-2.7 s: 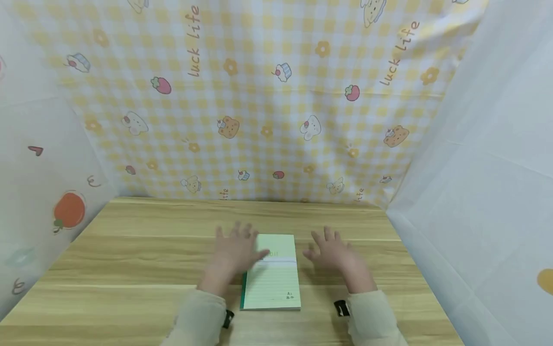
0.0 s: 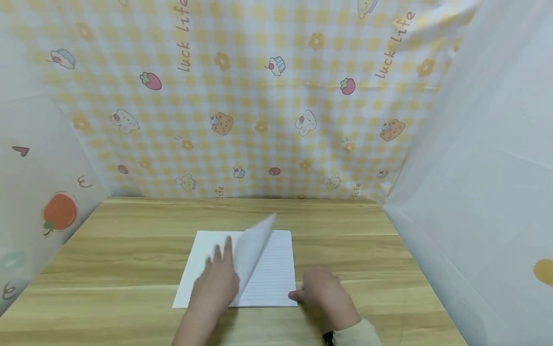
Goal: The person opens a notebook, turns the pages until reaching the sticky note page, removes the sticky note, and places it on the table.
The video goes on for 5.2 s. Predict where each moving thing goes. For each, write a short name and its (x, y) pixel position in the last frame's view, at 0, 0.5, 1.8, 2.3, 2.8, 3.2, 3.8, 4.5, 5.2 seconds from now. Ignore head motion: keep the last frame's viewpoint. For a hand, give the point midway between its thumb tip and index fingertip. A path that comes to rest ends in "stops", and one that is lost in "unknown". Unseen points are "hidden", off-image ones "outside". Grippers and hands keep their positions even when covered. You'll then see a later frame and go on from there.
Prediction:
left hand: (230, 259) (235, 290) (252, 298) (250, 289) unknown

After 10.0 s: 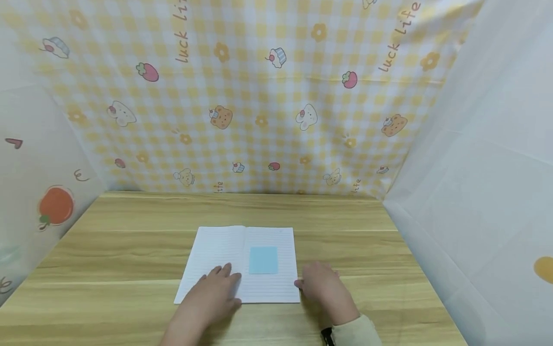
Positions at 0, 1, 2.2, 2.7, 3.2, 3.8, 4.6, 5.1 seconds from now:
right hand: (299, 286) (300, 291) (301, 292) (302, 291) (296, 277) (246, 275) (252, 257) (258, 263)

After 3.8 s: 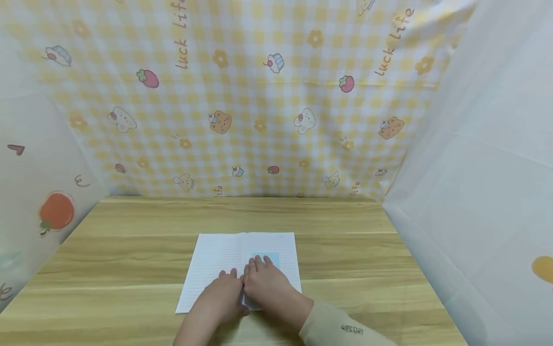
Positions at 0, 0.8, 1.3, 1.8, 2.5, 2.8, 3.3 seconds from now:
light blue sticky note: (269, 263) (266, 263) (265, 262) (292, 259) (332, 255) (329, 259) (329, 260)
right hand: (246, 278) (252, 260) (258, 266) unknown

